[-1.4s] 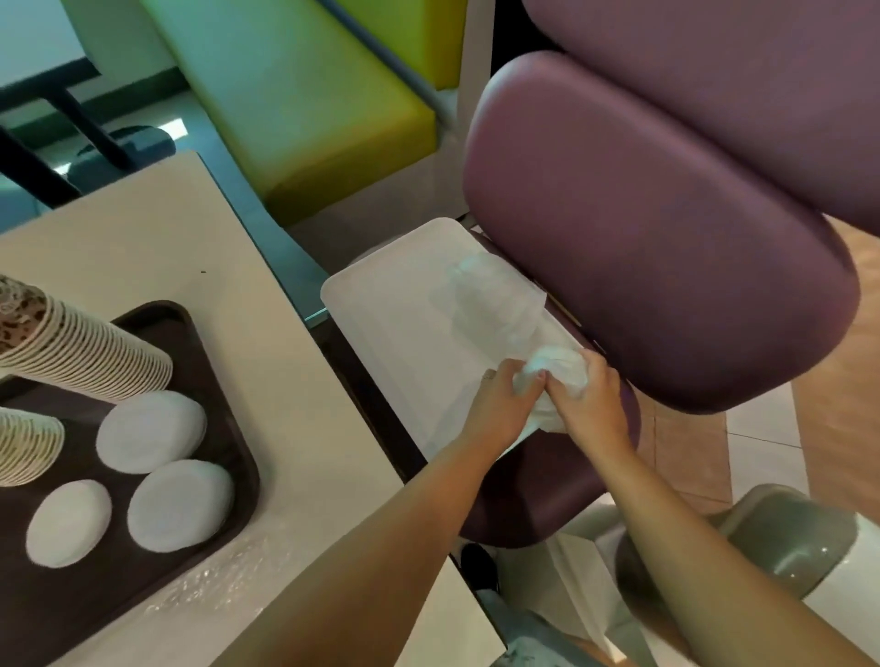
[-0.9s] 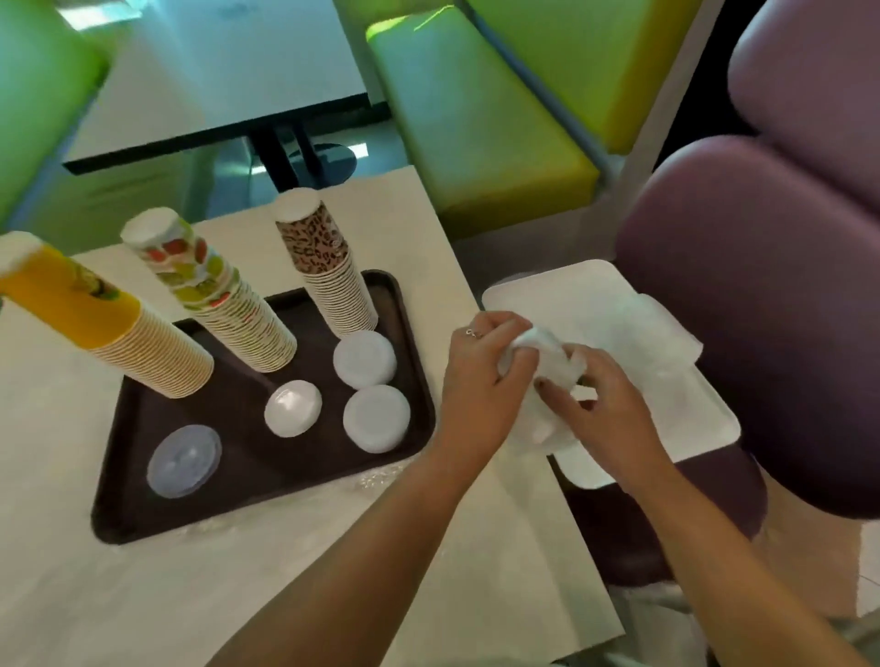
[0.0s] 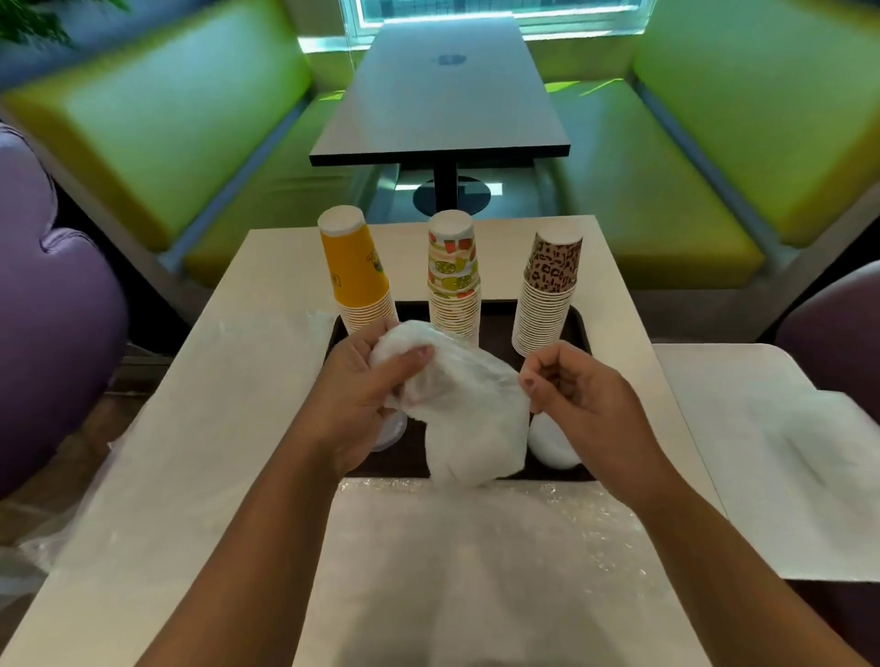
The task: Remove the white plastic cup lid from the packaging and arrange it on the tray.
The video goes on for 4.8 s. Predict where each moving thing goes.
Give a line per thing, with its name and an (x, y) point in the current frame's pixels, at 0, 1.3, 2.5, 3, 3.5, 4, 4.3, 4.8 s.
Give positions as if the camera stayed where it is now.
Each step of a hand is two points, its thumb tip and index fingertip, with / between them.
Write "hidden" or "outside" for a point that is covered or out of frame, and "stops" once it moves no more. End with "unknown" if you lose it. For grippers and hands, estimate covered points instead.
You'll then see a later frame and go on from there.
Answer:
thin clear plastic bag: (461, 399) (463, 475) (465, 502) (448, 479) (462, 554) (467, 544) stops
stack of white cup lids: (419, 360) hidden (460, 515) (463, 528) (465, 540) (453, 541) (462, 538) (474, 526)
left hand: (427, 351)/(431, 323) (476, 469)/(454, 456) (381, 501)/(416, 495) (452, 523)/(462, 505) (459, 599)/(432, 487) (465, 585)/(421, 483) (469, 582)/(450, 495) (462, 572)/(445, 493)
right hand: (517, 376)/(513, 381) (435, 504)/(444, 461) (518, 478)/(503, 471) (453, 525)/(449, 508) (470, 586)/(469, 495) (462, 551)/(481, 496) (445, 542)/(454, 500) (464, 513)/(451, 493)

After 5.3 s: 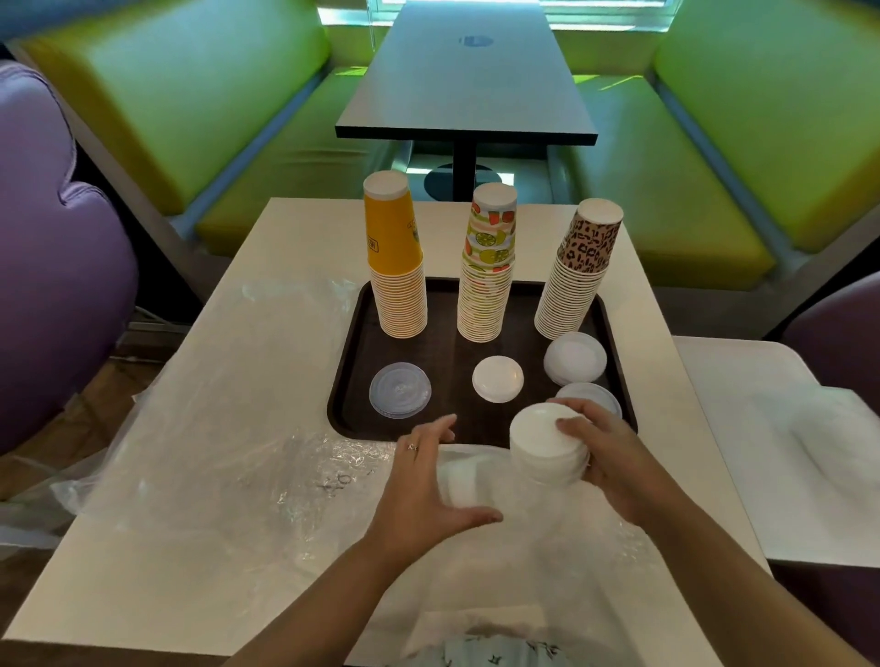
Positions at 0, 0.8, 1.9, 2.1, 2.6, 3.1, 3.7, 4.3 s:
thin clear plastic bag: (492, 502) (492, 502) (492, 502) (492, 502) (492, 502) (492, 502) (456, 515) (465, 521)
stack of white cup lids: (549, 441) (505, 393) (575, 377) (544, 378) (491, 412) (487, 407) stops
stack of white cup lids: (461, 481) (461, 481) (461, 481) (461, 481) (461, 481) (461, 481) (458, 492) (479, 495)
left hand: (503, 515)/(461, 416) (509, 400)/(496, 346) (512, 387)/(487, 332) (505, 394)/(471, 330) (472, 396)/(467, 391) (466, 387)/(459, 378) (429, 462)/(434, 468) (451, 523)/(447, 485)
right hand: (555, 422)/(547, 401) (509, 379)/(501, 353) (594, 364)/(595, 340) (561, 363)/(560, 341) (505, 394)/(507, 374) (503, 392)/(509, 362) (444, 516)/(459, 447) (478, 503)/(489, 432)

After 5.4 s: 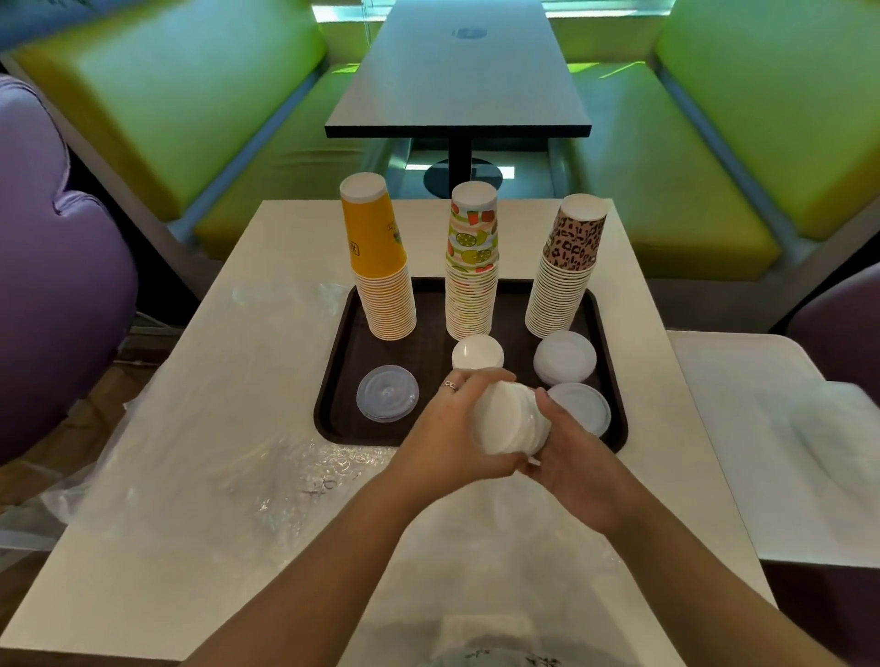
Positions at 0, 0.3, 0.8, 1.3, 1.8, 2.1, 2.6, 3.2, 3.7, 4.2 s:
stack of white cup lids: (510, 419) (510, 415) (527, 409) (579, 389) (573, 393) (541, 397) (531, 393) (562, 393) (554, 393) (493, 393)
left hand: (527, 458)/(513, 371) (527, 449)/(512, 370) (517, 409)/(497, 350) (509, 423)/(469, 367) (517, 404)/(470, 345) (564, 427)/(566, 334) (538, 414)/(531, 345) (506, 356)/(459, 316) (510, 358)/(454, 317) (477, 380)/(472, 359)
right hand: (541, 395)/(507, 386) (523, 401)/(488, 392) (543, 382)/(504, 377) (611, 359)/(566, 357) (600, 362)/(557, 360) (556, 358)/(515, 369) (543, 357)/(510, 365) (574, 357)/(546, 355) (574, 358)/(540, 360) (508, 368)/(507, 367)

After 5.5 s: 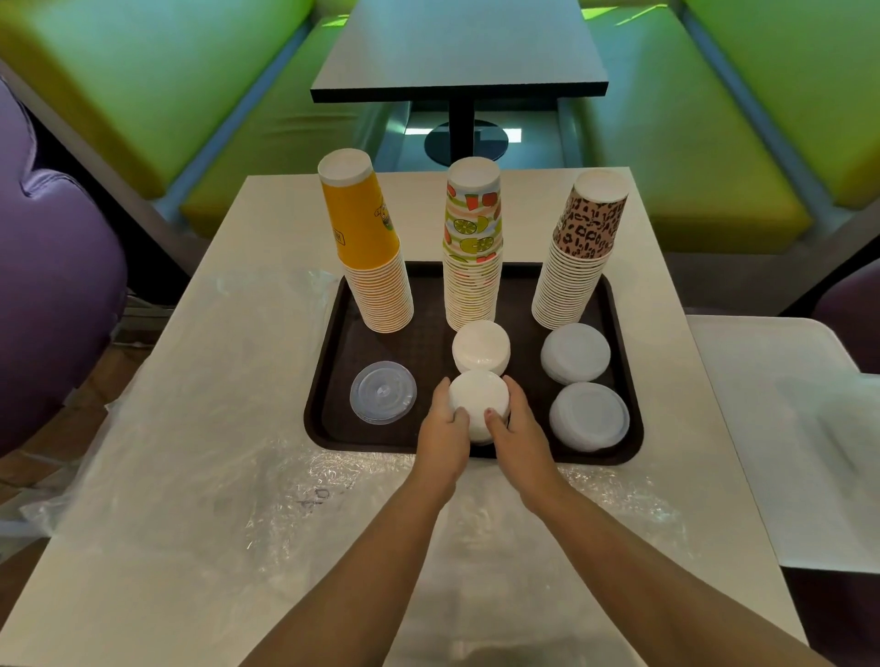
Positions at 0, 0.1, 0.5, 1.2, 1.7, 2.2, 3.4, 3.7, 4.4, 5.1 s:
thin clear plastic bag: (484, 529) (484, 529) (484, 529) (484, 529) (484, 529) (461, 442) (411, 456) (407, 408) (357, 442) (394, 459)
left hand: (460, 404)/(444, 373) (460, 406)/(444, 375) (462, 397)/(450, 372) (460, 399)/(447, 368) (525, 467)/(506, 469) (427, 443)/(437, 448) (296, 385)/(330, 418) (221, 354)/(304, 372) (301, 448)/(357, 423) (328, 471)/(369, 450)
right hand: (485, 406)/(501, 372) (483, 407)/(503, 373) (486, 403)/(504, 370) (498, 408)/(508, 372) (511, 415)/(511, 380) (504, 459)/(521, 412) (459, 455)/(455, 447) (555, 410)/(541, 389) (389, 484)/(401, 435) (454, 501)/(447, 478)

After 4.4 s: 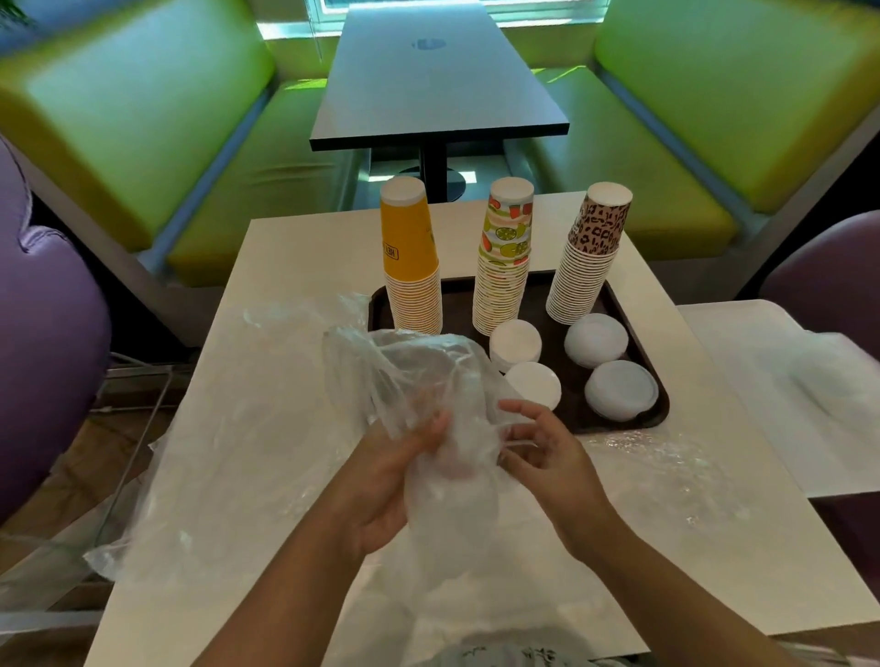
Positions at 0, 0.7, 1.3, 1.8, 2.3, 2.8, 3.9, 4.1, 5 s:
thin clear plastic bag: (433, 433) (471, 447) (519, 499) (515, 503) (497, 520) (513, 526) (536, 551) stops
clear bag of translucent lids: (836, 377) (836, 377) (836, 377) (836, 377) (836, 377) (836, 377) (836, 377) (836, 377) (847, 361)
left hand: (454, 402)/(472, 391) (463, 430)/(476, 418) (463, 498)/(418, 427) (504, 517)/(482, 472) (451, 503)/(424, 459) (447, 502)/(418, 462) (829, 284)/(791, 259) (834, 302)/(801, 277) (848, 348)/(788, 353)
right hand: (487, 454)/(494, 407) (545, 462)/(537, 441) (639, 562)/(632, 539) (468, 470)/(472, 427) (536, 485)/(546, 440) (587, 486)/(600, 438) outside outside (830, 385)/(866, 348)

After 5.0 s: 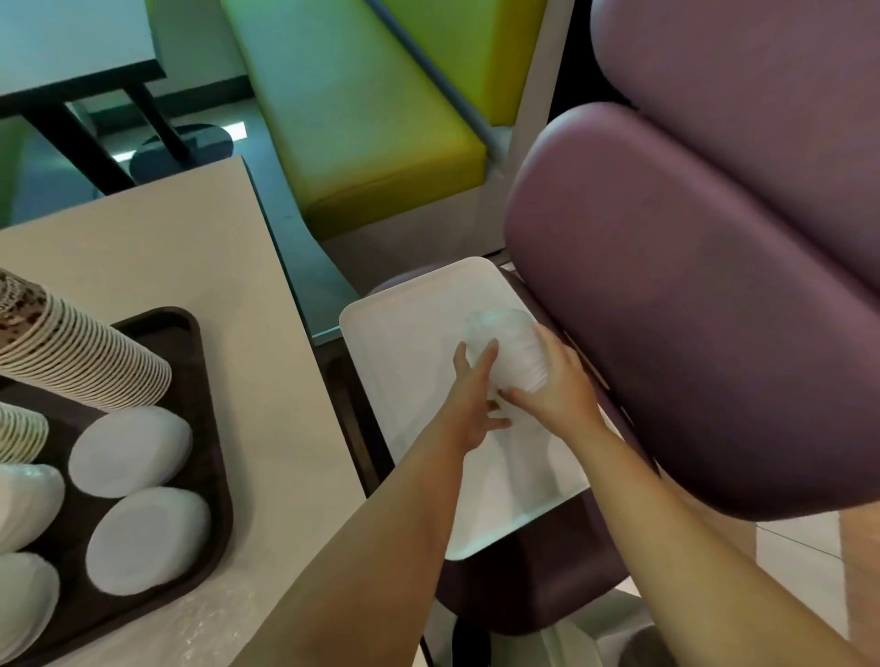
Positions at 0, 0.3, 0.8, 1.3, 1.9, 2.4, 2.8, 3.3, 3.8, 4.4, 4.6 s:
clear bag of translucent lids: (509, 351) (450, 356) (127, 529) hidden outside outside outside outside outside outside outside
left hand: (502, 337)/(470, 342) (472, 324)/(418, 321) (47, 510)/(163, 461) outside outside outside outside outside outside outside outside
right hand: (498, 385)/(537, 319) (459, 382)/(491, 312) (224, 460)/(222, 421) unknown

